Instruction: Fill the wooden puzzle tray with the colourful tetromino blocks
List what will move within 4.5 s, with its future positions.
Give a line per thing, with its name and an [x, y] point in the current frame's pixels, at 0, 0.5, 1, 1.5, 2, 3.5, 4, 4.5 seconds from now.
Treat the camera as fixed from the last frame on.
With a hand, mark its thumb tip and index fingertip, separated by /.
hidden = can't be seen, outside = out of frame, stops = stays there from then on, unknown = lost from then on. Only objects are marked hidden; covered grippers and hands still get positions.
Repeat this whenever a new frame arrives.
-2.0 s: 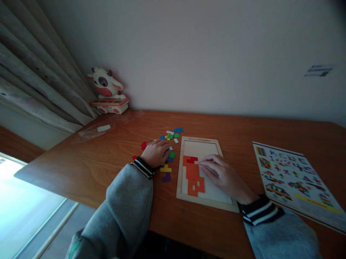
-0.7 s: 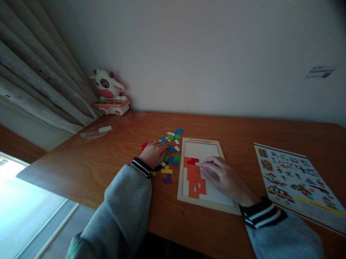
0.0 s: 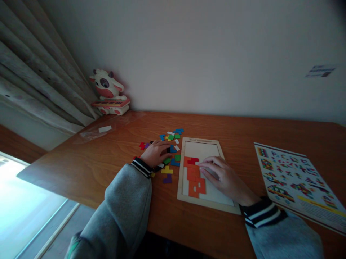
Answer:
black straight block: [169, 150] hidden hidden hidden [171, 152] [185, 176] stops
left hand: [171, 154]/[172, 148] [171, 153]/[173, 148] [168, 153]/[173, 151] [168, 154]/[175, 154] [175, 158]/[177, 148] [188, 185]/[189, 171] [187, 182]/[190, 167] [189, 181]/[191, 169]
right hand: [203, 170]/[197, 167] [203, 171]/[198, 167] [203, 171]/[197, 167] [203, 171]/[198, 167] [203, 171]/[198, 167] [203, 171]/[198, 167] [202, 178]/[195, 175] [201, 179]/[194, 175]

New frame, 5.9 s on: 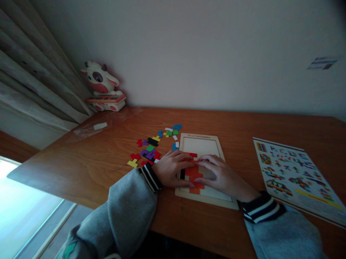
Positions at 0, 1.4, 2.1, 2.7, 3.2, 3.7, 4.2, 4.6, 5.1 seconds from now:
yellow L-shaped block: [166, 135] [166, 135] [166, 135] [166, 135] [166, 135] [166, 135] [166, 135] [168, 138] [168, 144]
left hand: [195, 190]/[197, 166] [189, 174]/[193, 168] [189, 174]/[192, 168] [174, 149]/[179, 145] [172, 148]/[175, 144] [172, 146]/[172, 142] [172, 146]/[171, 142] [170, 146]/[172, 143] [170, 147]/[171, 145]
right hand: [197, 181]/[194, 165] [195, 179]/[194, 165] [194, 183]/[193, 165] [199, 170]/[196, 162] [202, 164]/[199, 160] stops

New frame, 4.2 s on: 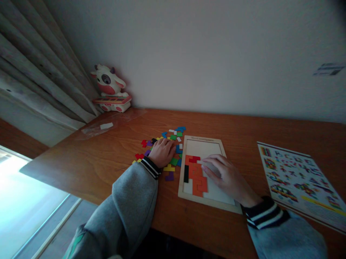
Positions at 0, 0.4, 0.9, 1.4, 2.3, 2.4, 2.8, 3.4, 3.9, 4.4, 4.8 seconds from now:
yellow L-shaped block: [170, 136] [172, 139] [172, 145] [172, 147] [190, 185] stops
left hand: [175, 147]/[175, 144] [173, 147]/[175, 145] [174, 148]/[175, 147] [175, 149]/[175, 142] [193, 198]/[194, 181] [192, 191]/[195, 176] [192, 187]/[196, 169] [190, 173]/[195, 166] [188, 179]/[195, 167] [188, 184]/[194, 166] [188, 184]/[193, 167]
right hand: [205, 167]/[202, 162] [205, 167]/[202, 163] [205, 167]/[202, 162] [205, 167]/[202, 163] [204, 168]/[201, 162] [204, 168]/[201, 162] [204, 169]/[200, 163] [201, 176]/[194, 171] [203, 176]/[194, 167] [200, 179]/[196, 166] [207, 175]/[201, 176]

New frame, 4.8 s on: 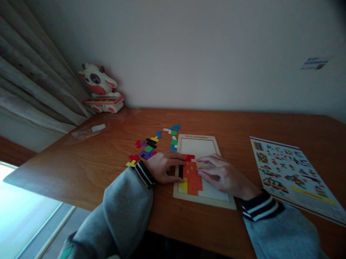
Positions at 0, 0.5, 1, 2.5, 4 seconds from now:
right hand: [202, 173]/[196, 174] [198, 178]/[192, 173] [198, 178]/[190, 171] [196, 178]/[189, 168] [194, 183]/[185, 177]

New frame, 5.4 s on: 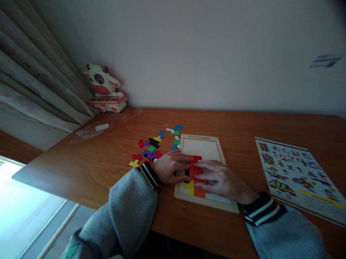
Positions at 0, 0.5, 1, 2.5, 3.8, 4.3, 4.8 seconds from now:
blue L-shaped block: [178, 128] [178, 128] [178, 128] [178, 128] [179, 128] [179, 159] [180, 161]
left hand: [191, 182]/[195, 169] [191, 181]/[197, 168] [191, 175]/[195, 167] [176, 147]/[177, 142] [183, 131]/[182, 131] [177, 161]/[183, 154] [176, 163]/[180, 160]
right hand: [198, 186]/[194, 180] [197, 185]/[193, 177] [198, 183]/[192, 172] [206, 162]/[204, 161] [207, 159]/[203, 158] [206, 161]/[203, 159] [206, 163]/[201, 161]

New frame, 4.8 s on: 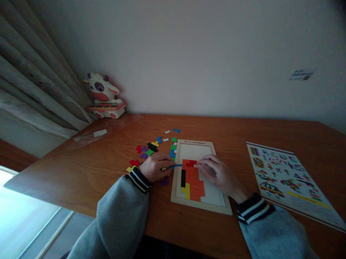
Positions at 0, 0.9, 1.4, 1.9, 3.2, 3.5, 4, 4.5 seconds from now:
blue L-shaped block: [177, 165] [180, 192] stops
small black block: [150, 146] [150, 146] [150, 146] [150, 146] [150, 146] [154, 147] [160, 148] [179, 165]
left hand: [172, 167]/[177, 165] [180, 191]/[186, 185] [180, 193]/[188, 173] [180, 193]/[188, 174] [158, 150]/[153, 144] [156, 147]/[156, 144] [157, 147]/[162, 142] [178, 175]/[186, 172]
right hand: [201, 167]/[197, 165] [201, 169]/[196, 166] [200, 185]/[196, 164] [200, 186]/[196, 164] [200, 176]/[194, 166] stops

